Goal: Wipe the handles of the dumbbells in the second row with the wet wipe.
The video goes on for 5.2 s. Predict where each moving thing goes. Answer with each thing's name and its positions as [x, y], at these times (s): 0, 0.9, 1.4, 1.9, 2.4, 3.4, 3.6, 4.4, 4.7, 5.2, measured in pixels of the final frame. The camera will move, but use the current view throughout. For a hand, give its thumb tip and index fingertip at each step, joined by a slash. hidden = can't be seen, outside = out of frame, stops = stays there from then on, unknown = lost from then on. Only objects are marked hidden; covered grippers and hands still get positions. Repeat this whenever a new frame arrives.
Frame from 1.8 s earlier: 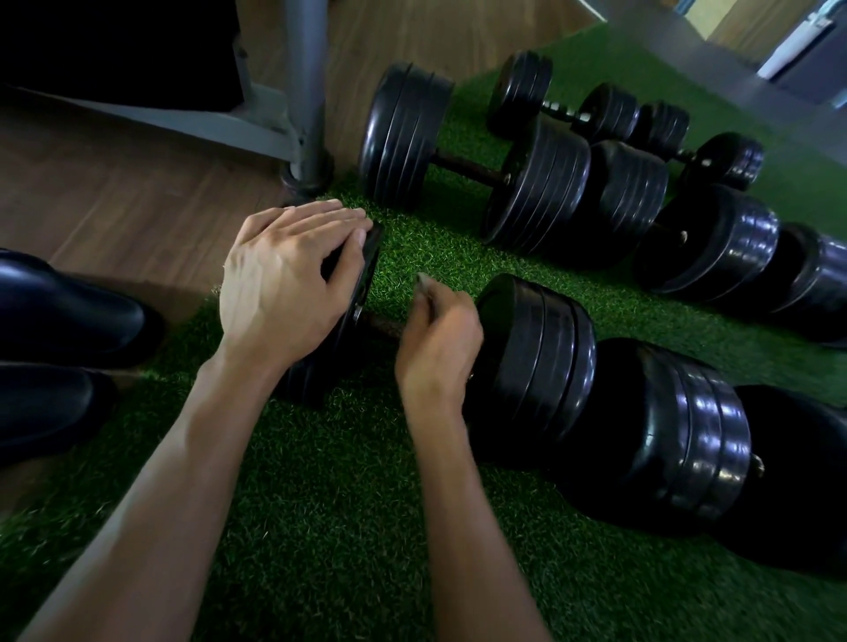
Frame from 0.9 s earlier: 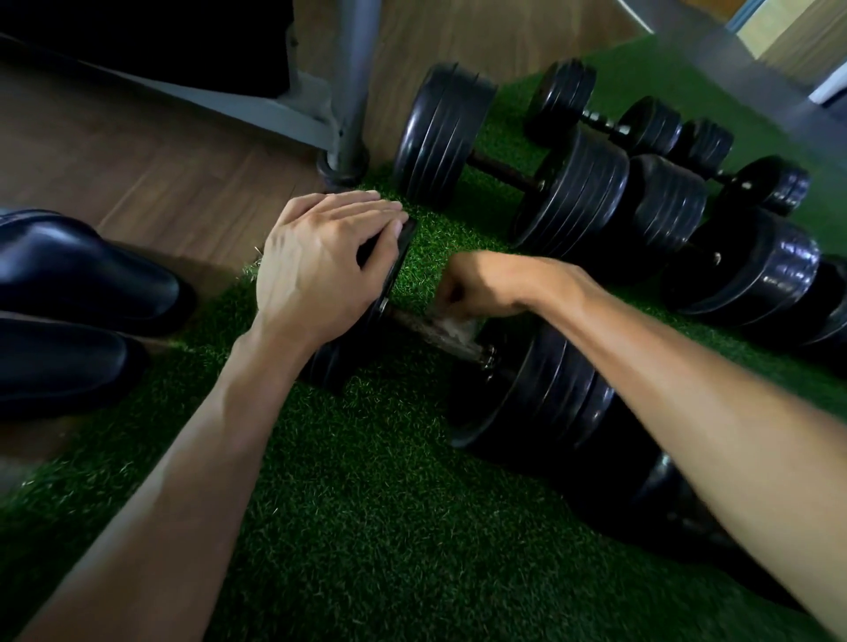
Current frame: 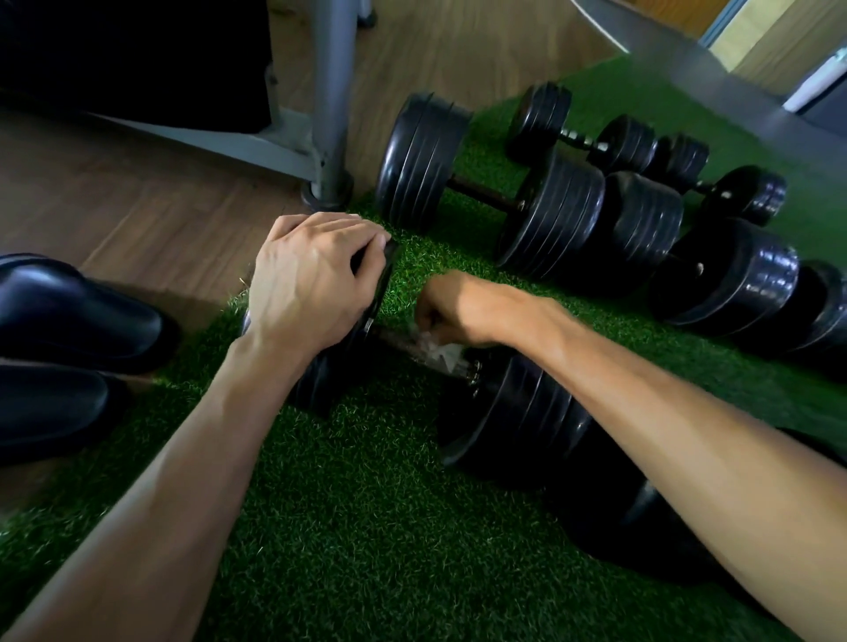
crumpled white wet wipe: [441, 352] [458, 301] [483, 289] [468, 298] [442, 323] [420, 386] [379, 392] [395, 428] [428, 455] [447, 437]
large black dumbbell: [421, 351] [432, 296] [441, 280] [440, 284] [429, 321] [400, 407] [396, 418] [384, 473] [383, 478] [392, 448]
left hand: [376, 234]/[383, 237] [416, 200]/[417, 200] [417, 179]/[422, 175] [412, 196]/[418, 178] [383, 225]/[377, 231] [329, 315]/[334, 307] [334, 318]/[326, 310] [311, 382]/[297, 379] [301, 390]/[301, 378] [335, 328]/[326, 330]
right hand: [432, 336]/[426, 333] [457, 286]/[455, 288] [480, 274]/[474, 278] [471, 283]/[465, 281] [433, 303]/[427, 305] [408, 377]/[404, 381] [375, 379]/[371, 379] [372, 421]/[374, 419] [417, 442]/[405, 454] [430, 431]/[420, 432]

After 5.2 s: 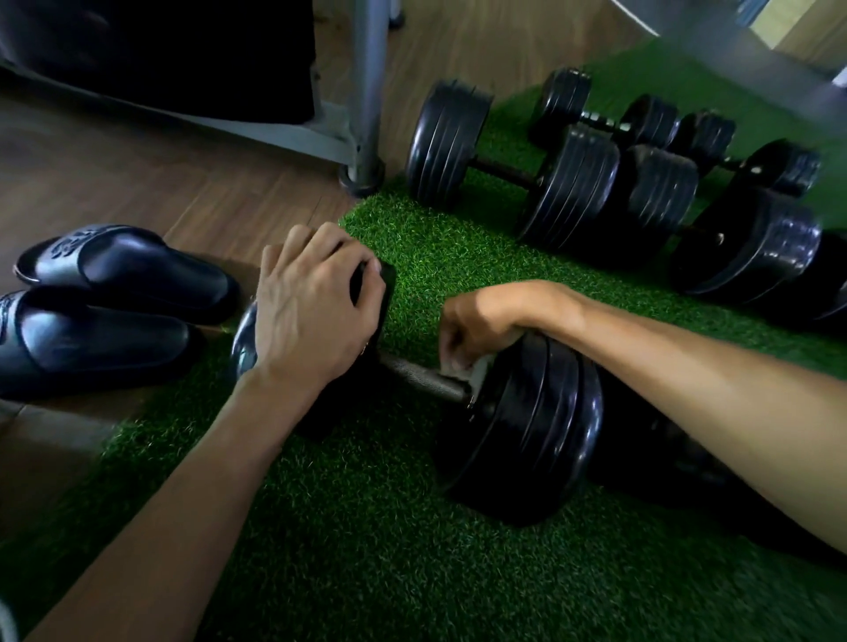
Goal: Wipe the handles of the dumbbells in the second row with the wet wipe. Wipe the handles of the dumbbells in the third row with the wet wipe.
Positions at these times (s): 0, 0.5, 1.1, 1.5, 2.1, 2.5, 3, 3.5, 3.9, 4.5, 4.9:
crumpled white wet wipe: [468, 373] [469, 346] [438, 315] [465, 274] [598, 237] hidden hidden hidden hidden outside outside
large black dumbbell: [421, 376] [426, 349] [438, 320] [448, 308] [441, 302] [441, 302] [441, 302] [441, 302] [441, 302] [441, 302] hidden
left hand: [374, 262]/[366, 268] [381, 255]/[383, 249] [409, 204]/[399, 228] [414, 225]/[411, 202] [562, 237]/[553, 225] unknown
right hand: [453, 366]/[445, 369] [452, 335]/[447, 338] [430, 295]/[422, 292] [469, 264]/[456, 265] [611, 235]/[603, 221] unknown

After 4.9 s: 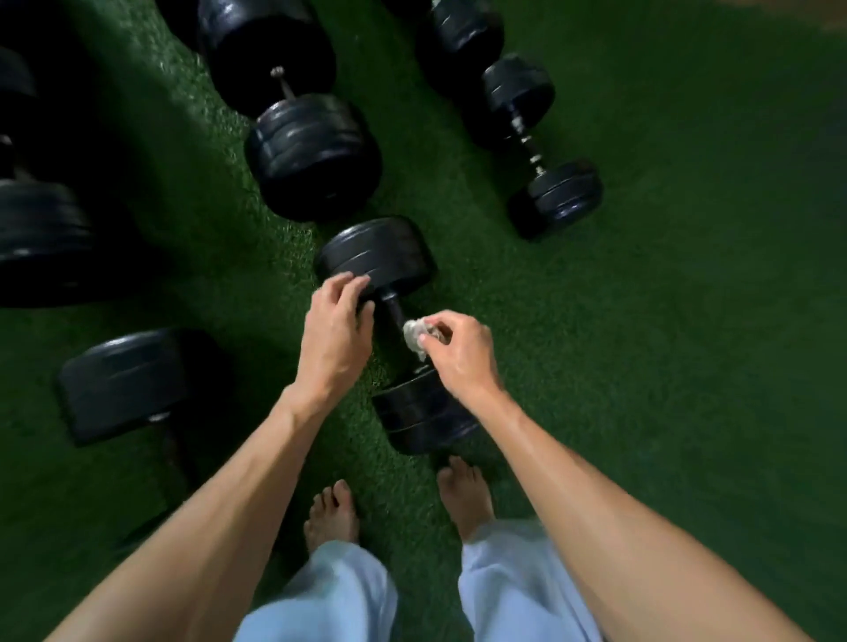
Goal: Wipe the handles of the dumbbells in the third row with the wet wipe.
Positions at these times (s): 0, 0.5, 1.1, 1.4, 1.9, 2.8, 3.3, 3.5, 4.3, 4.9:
crumpled white wet wipe: [420, 336] [410, 302] [416, 315] [421, 337] [424, 348] [425, 351] [403, 320] [386, 350] [439, 355] [436, 353]
left hand: [367, 307]/[362, 283] [377, 276]/[366, 244] [373, 274]/[366, 244] [372, 274]/[364, 245] [373, 276]/[366, 245] [371, 275]/[363, 246] [365, 381]/[353, 377] [369, 390]/[360, 390] [373, 385]/[386, 398] [372, 379]/[382, 377]
right hand: [423, 337]/[423, 327] [409, 308]/[404, 304] [417, 315]/[410, 310] [423, 337]/[414, 336] [428, 347]/[417, 345] [426, 350]/[414, 353] [398, 322]/[395, 322] [393, 350]/[384, 350] [442, 349]/[430, 358] [438, 354]/[437, 355]

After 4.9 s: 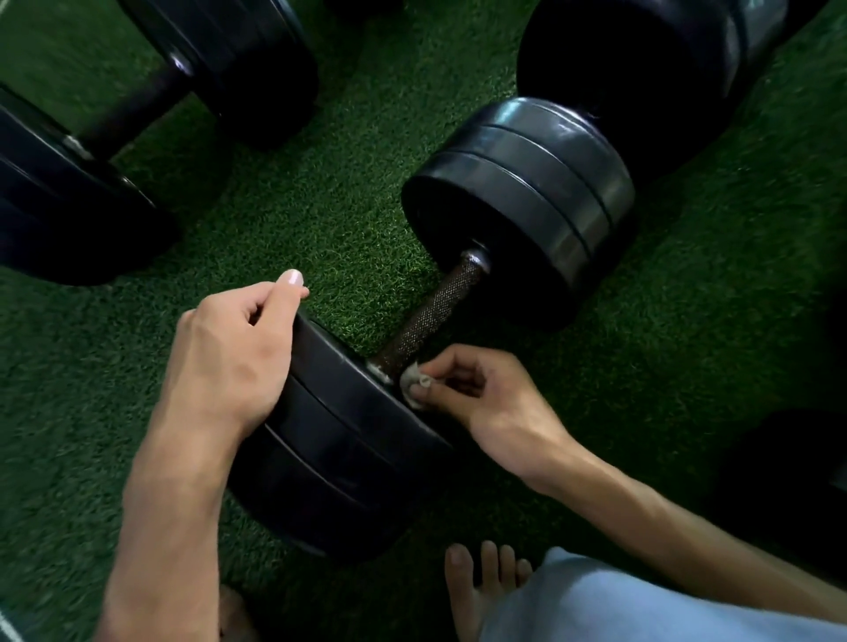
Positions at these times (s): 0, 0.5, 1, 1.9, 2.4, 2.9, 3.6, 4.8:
crumpled white wet wipe: [414, 385] [391, 364] [366, 349] [412, 356] [359, 337] [371, 339] [386, 365] [417, 386]
left hand: [295, 262]/[321, 296] [297, 267]/[297, 321] [296, 265]/[310, 308] [302, 265]/[324, 303] [300, 265]/[323, 299] [298, 267]/[322, 294] [301, 265]/[310, 314] [296, 267]/[308, 318]
right hand: [415, 391]/[413, 389] [404, 366]/[398, 363] [366, 336]/[346, 339] [429, 365]/[430, 357] [368, 328]/[347, 334] [376, 321]/[355, 339] [411, 374]/[396, 365] [429, 391]/[418, 387]

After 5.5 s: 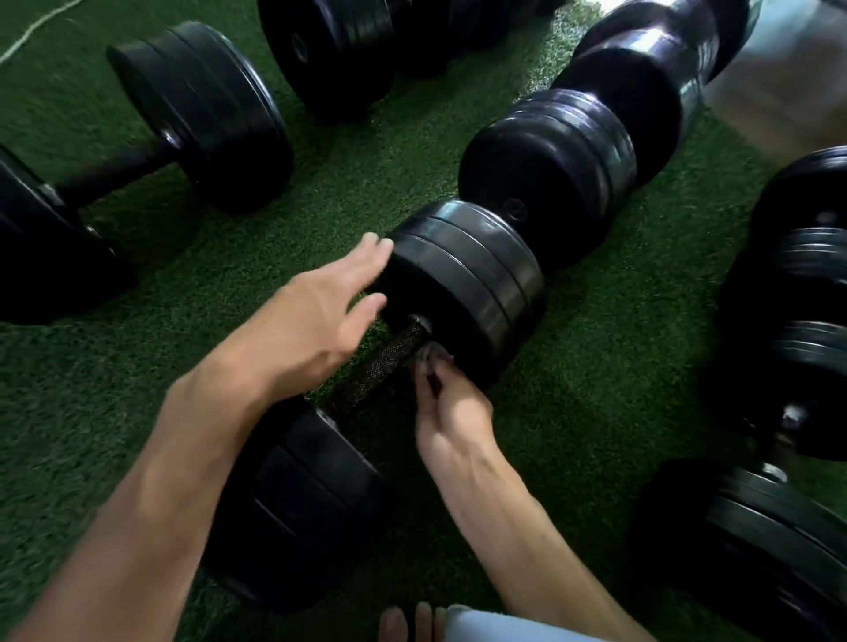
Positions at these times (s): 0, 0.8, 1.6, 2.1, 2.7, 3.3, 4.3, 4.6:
crumpled white wet wipe: [431, 356] [429, 317] [407, 321] [406, 321] [406, 317] [409, 327] [434, 362] [431, 354]
left hand: [382, 297]/[389, 231] [438, 320]/[423, 291] [396, 316]/[391, 306] [395, 312]/[393, 306] [396, 314]/[395, 304] [403, 319]/[401, 318] [378, 325]/[378, 324] [372, 318]/[368, 322]
right hand: [426, 362]/[431, 348] [429, 329]/[432, 320] [522, 294]/[499, 276] [519, 312]/[497, 295] [490, 295]/[500, 257] [493, 299]/[497, 257] [430, 372]/[431, 360] [422, 360]/[430, 351]

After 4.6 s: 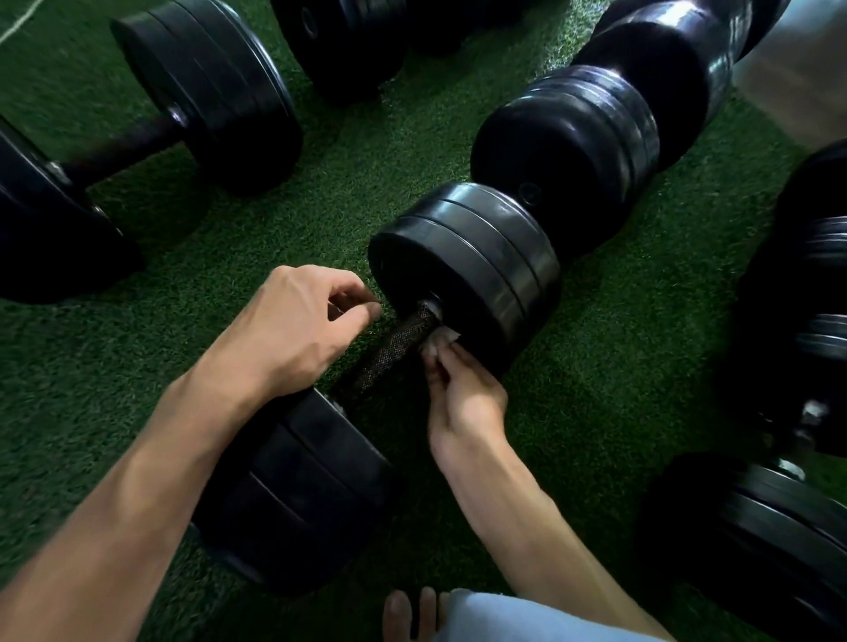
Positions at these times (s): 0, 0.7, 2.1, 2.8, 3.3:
crumpled white wet wipe: [439, 342] [426, 352] [375, 411] [371, 309] [392, 314]
left hand: [380, 303]/[376, 307] [338, 291]/[333, 331] [344, 293]/[336, 336] [373, 307]/[372, 310] [384, 328]/[394, 329]
right hand: [430, 347]/[438, 338] [428, 339]/[432, 332] [380, 408]/[372, 400] [464, 315]/[464, 315] [517, 280]/[513, 274]

